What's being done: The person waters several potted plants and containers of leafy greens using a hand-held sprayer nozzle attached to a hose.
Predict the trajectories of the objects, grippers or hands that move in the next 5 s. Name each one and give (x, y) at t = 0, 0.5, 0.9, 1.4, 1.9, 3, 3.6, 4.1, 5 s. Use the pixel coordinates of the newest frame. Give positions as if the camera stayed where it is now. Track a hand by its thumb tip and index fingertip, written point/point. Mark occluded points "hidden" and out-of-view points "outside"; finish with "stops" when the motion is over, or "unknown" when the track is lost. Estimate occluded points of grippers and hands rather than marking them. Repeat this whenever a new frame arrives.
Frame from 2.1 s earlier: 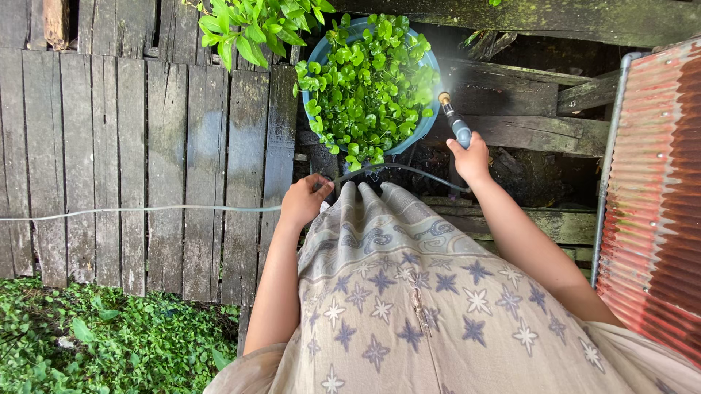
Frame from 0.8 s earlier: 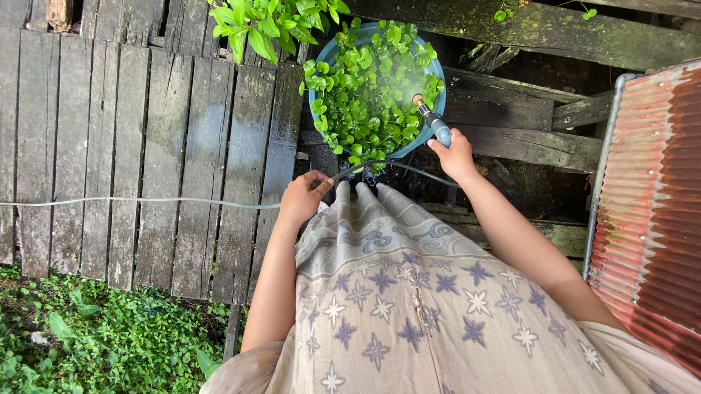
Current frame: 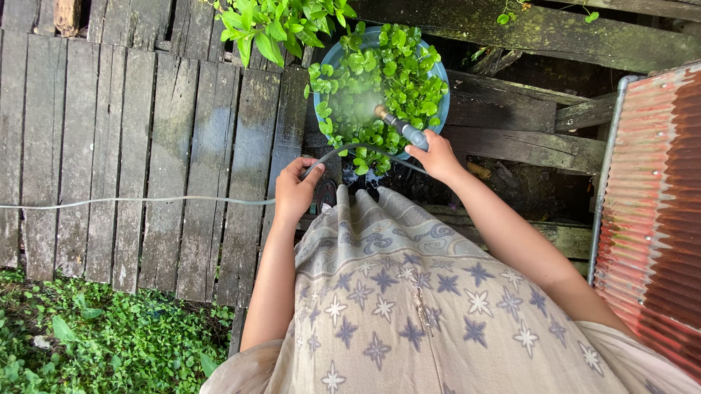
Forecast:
grey sprayer nozzle with brass tip: (407, 131) (423, 134) (437, 137) (442, 145) (444, 154) (459, 134) (432, 117) (451, 112) (441, 156)
left hand: (319, 167)/(316, 166) (319, 162)/(318, 161) (319, 159)/(320, 158) (318, 157)/(319, 157) (317, 157)/(318, 157) (314, 156)/(314, 154) (306, 154)/(307, 153) (306, 153)/(307, 151) (314, 156)/(314, 155)
right hand: (406, 150)/(420, 146) (419, 151)/(432, 147) (432, 151)/(442, 153) (435, 157)/(443, 163) (437, 163)/(444, 168) (452, 145)/(456, 150) (424, 133)/(431, 131) (442, 126)/(450, 130) (436, 167)/(442, 169)

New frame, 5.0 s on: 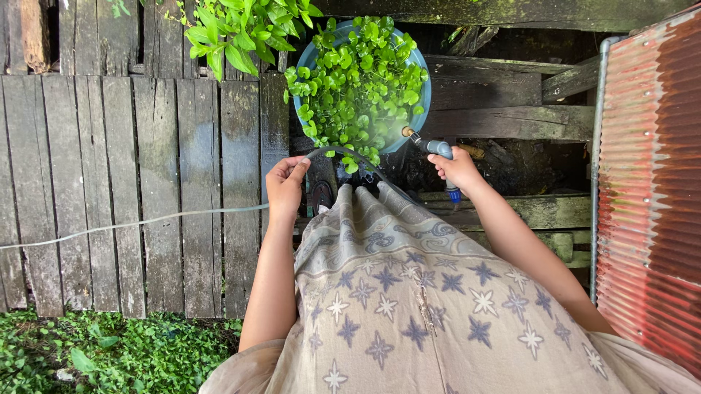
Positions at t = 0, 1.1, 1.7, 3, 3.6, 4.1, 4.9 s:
grey sprayer nozzle with brass tip: (434, 147) (430, 154) (427, 156) (465, 152) (480, 132) (451, 125) (443, 129)
thin grey hose: (254, 208) (250, 201) (246, 195) (290, 204) (325, 209) (276, 204) (274, 195)
left hand: (306, 162)/(306, 160) (307, 156)/(309, 155) (312, 152)/(314, 150) (390, 158)/(394, 154) (422, 180)/(423, 178) (329, 181)/(326, 200) (350, 176)/(347, 177)
right hand: (430, 158)/(436, 159) (426, 165)/(430, 168) (419, 170)/(423, 170) (459, 162)/(465, 164) (478, 144)/(485, 144) (448, 136)/(459, 139) (439, 148)/(444, 145)

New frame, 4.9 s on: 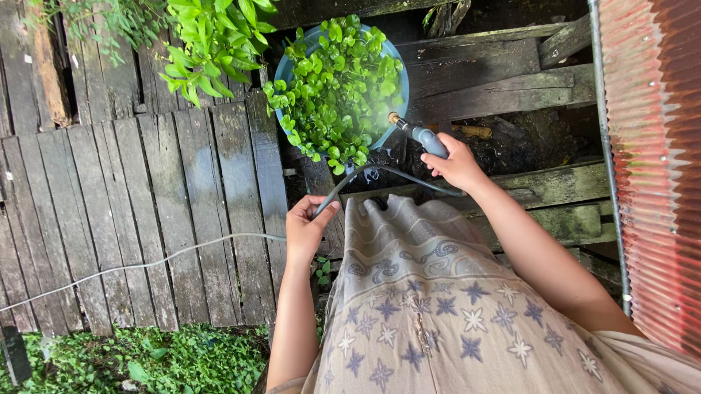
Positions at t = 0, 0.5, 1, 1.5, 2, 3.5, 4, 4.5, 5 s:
grey sprayer nozzle with brass tip: (424, 137) (433, 117) (415, 89) (408, 120) (423, 96) (414, 96) (405, 127) (430, 104) (409, 124)
thin grey hose: (261, 235) (266, 252) (259, 256) stops
left hand: (334, 203)/(332, 204) (333, 209)/(336, 223) (309, 221)/(313, 245) (322, 225)/(324, 235) (326, 221)/(327, 243) (333, 219)/(333, 236) stops
right hand: (422, 157)/(428, 152) (432, 133)/(446, 139) (417, 106)/(427, 104) (410, 133)/(424, 132) (425, 112)/(437, 113) (417, 110)/(431, 108) (410, 141)/(423, 137) (432, 118)/(445, 118) (412, 139)/(427, 134)

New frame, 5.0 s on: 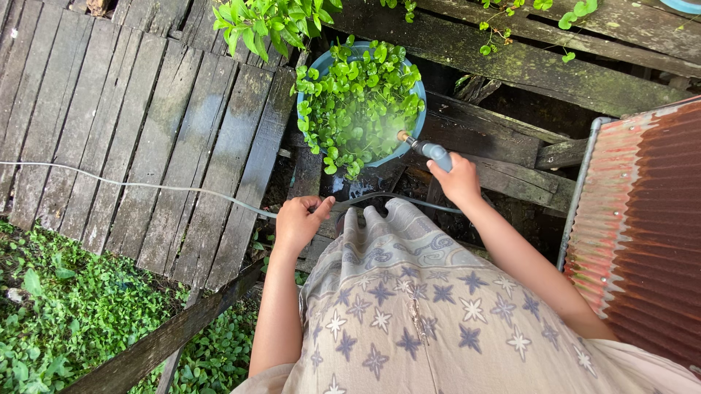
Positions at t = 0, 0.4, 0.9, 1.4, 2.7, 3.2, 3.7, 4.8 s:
grey sprayer nozzle with brass tip: (430, 150) (458, 121) (403, 133) (429, 116) (421, 149) (438, 140) (443, 143) (461, 142)
right hand: (428, 164)/(442, 166) (453, 134)/(465, 139) (404, 149)/(420, 151) (426, 132)/(437, 134) (421, 163)/(433, 163) (436, 155)/(446, 156) (442, 157)/(454, 162) (456, 154)/(465, 161)

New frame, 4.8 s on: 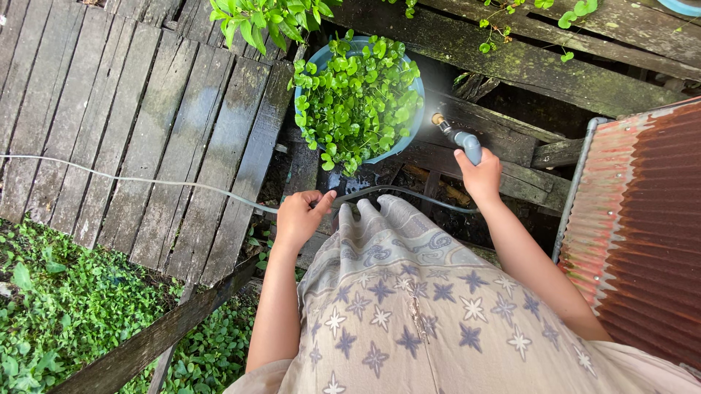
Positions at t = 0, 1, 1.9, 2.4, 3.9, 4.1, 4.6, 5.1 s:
grey sprayer nozzle with brass tip: (462, 139) (433, 140) (423, 140) (444, 130) (435, 141) (413, 157) (447, 134) (421, 147)
thin grey hose: (252, 204) (251, 202) (250, 204) (246, 205) (227, 210) (228, 209) (227, 205) (228, 202)
right hand: (457, 152)/(466, 158) (431, 157)/(440, 156) (424, 157)/(435, 156) (440, 146)/(452, 153) (431, 156)/(440, 158) (412, 173)/(423, 173) (439, 151)/(449, 155) (418, 164)/(428, 165)

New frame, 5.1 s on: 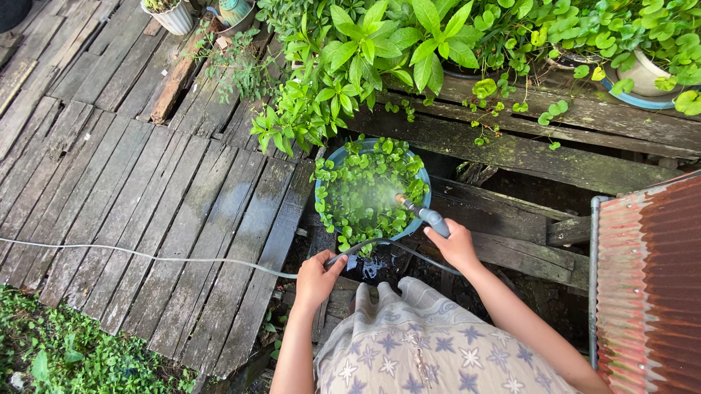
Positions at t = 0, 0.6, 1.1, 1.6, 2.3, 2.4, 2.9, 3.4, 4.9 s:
grey sprayer nozzle with brass tip: (428, 216) (420, 224) (435, 209) (439, 217) (441, 222) (450, 217) (430, 227) (441, 213) (417, 220)
right hand: (426, 231)/(436, 232) (422, 241)/(430, 238) (433, 225)/(441, 226) (436, 232)/(448, 235) (439, 236)/(448, 238) (446, 231)/(455, 233) (431, 243)/(440, 242) (438, 228)/(446, 224) (420, 237)/(430, 236)

